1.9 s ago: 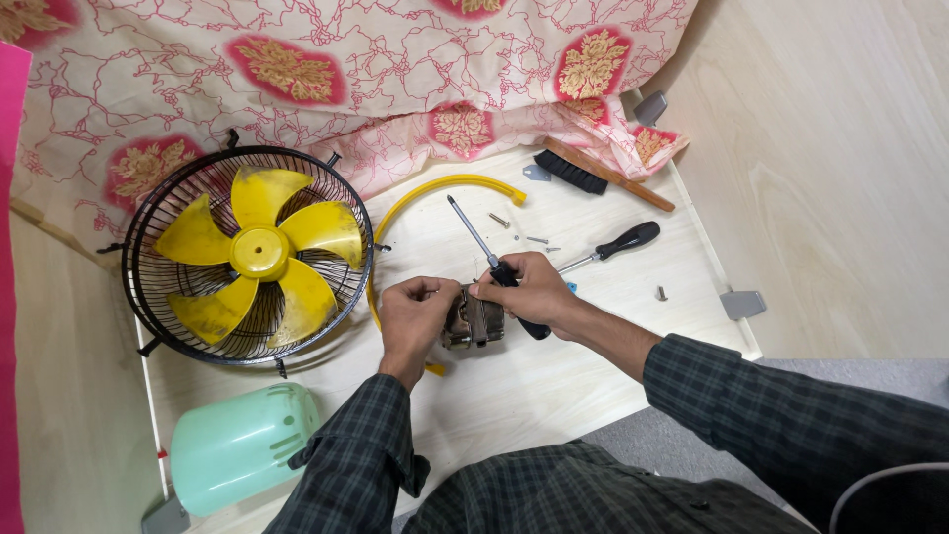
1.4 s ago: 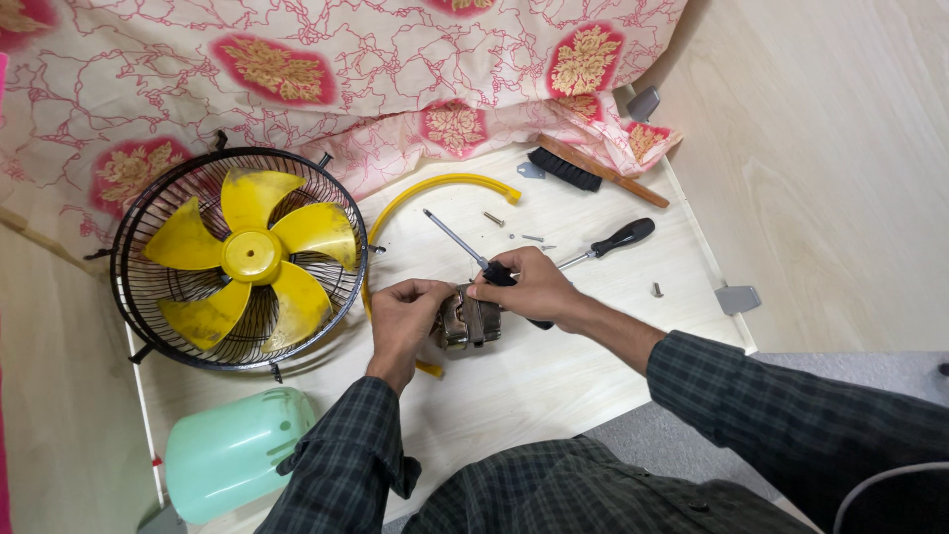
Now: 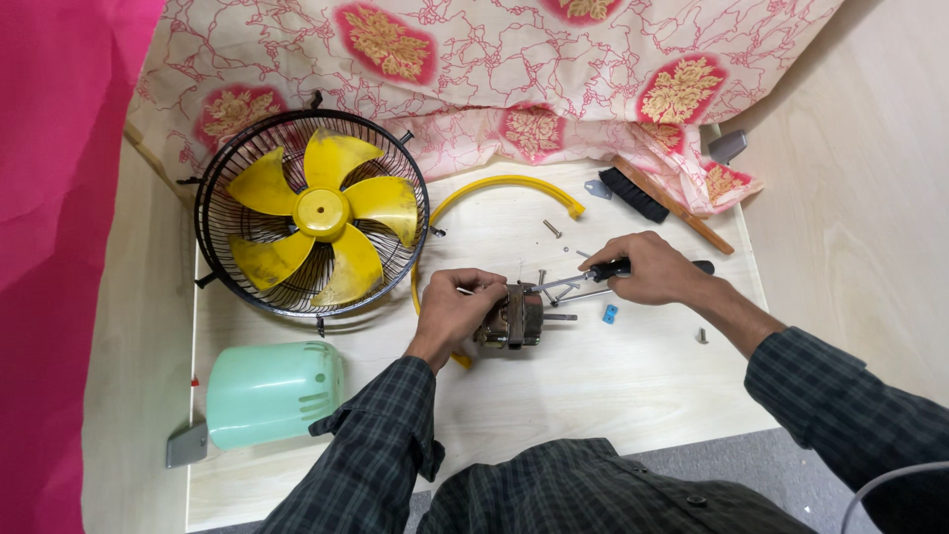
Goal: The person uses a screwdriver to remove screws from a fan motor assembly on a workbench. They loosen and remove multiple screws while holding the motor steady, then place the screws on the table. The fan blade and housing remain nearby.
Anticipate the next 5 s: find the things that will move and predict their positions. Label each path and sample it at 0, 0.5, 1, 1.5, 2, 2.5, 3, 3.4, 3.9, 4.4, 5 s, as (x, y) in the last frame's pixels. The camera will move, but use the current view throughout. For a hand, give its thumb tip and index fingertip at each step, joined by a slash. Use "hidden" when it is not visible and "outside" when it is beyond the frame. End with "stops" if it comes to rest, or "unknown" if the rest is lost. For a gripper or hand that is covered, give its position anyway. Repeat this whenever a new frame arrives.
right hand: (614, 286)/(583, 269) (612, 297)/(600, 275) (619, 295)/(602, 275) (611, 298)/(593, 276) (610, 295)/(598, 272) (610, 298)/(599, 275) (611, 304)/(603, 278) (612, 289)/(596, 269) (608, 290)/(593, 260) (609, 290)/(591, 268) (612, 293)/(589, 272)

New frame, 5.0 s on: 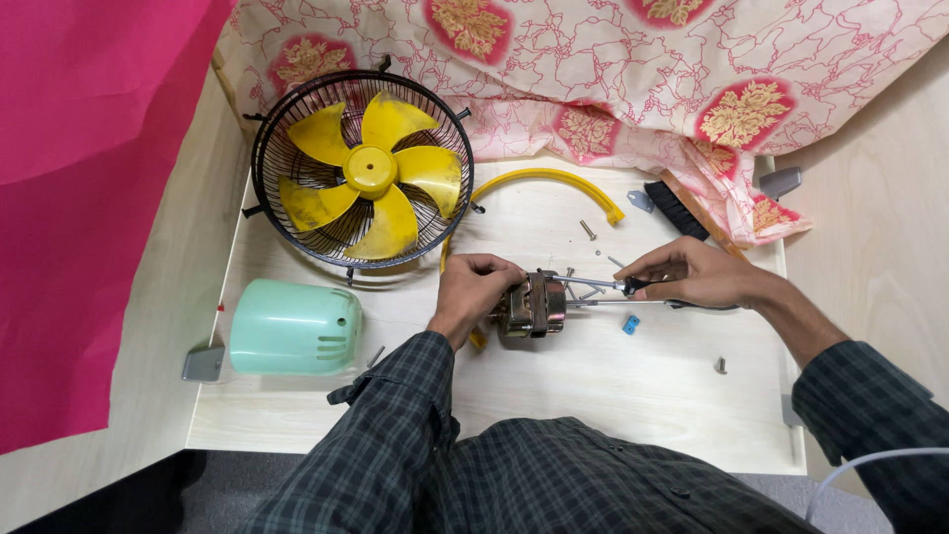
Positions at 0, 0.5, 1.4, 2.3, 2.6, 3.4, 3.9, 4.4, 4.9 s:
black-handled Phillips screwdriver: (626, 286) (641, 293) (580, 266) (575, 269) (575, 270) (615, 273) (584, 266) (636, 275) (628, 279)
left hand: (517, 275)/(520, 278) (517, 275)/(519, 277) (518, 272)/(521, 275) (521, 279)/(524, 276) (521, 280)/(525, 275) (521, 275)/(525, 278) (523, 272)/(526, 277) (561, 310)/(540, 270) (561, 304)/(543, 267)
right hand: (640, 301)/(620, 277) (644, 312)/(633, 301) (546, 287)/(547, 285) (545, 286)/(546, 283) (544, 289)/(544, 283) (610, 294)/(596, 278) (573, 287)/(561, 269) (639, 292)/(629, 269) (640, 297)/(619, 268)

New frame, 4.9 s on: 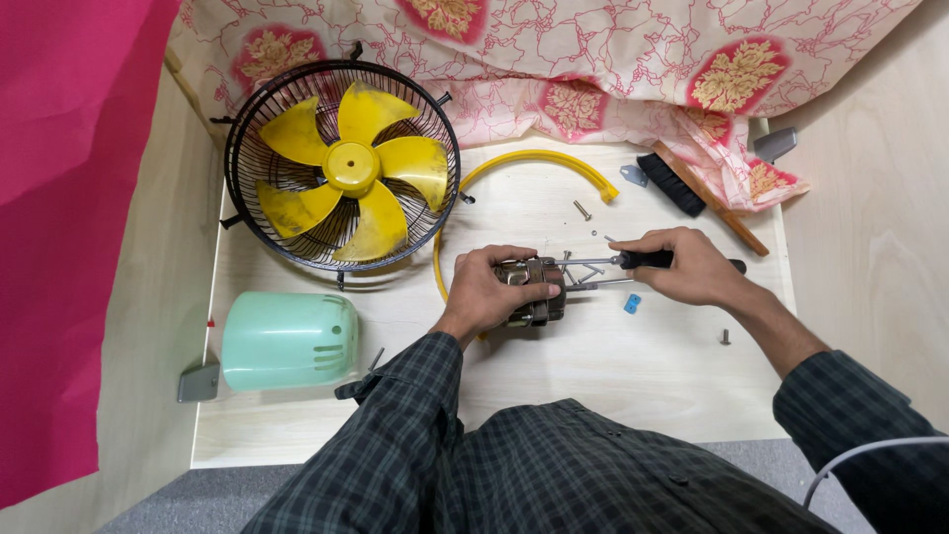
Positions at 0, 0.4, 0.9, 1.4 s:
left hand: (554, 294)/(533, 256) (549, 296)/(530, 259) (522, 266)/(518, 255) (517, 265)/(517, 265)

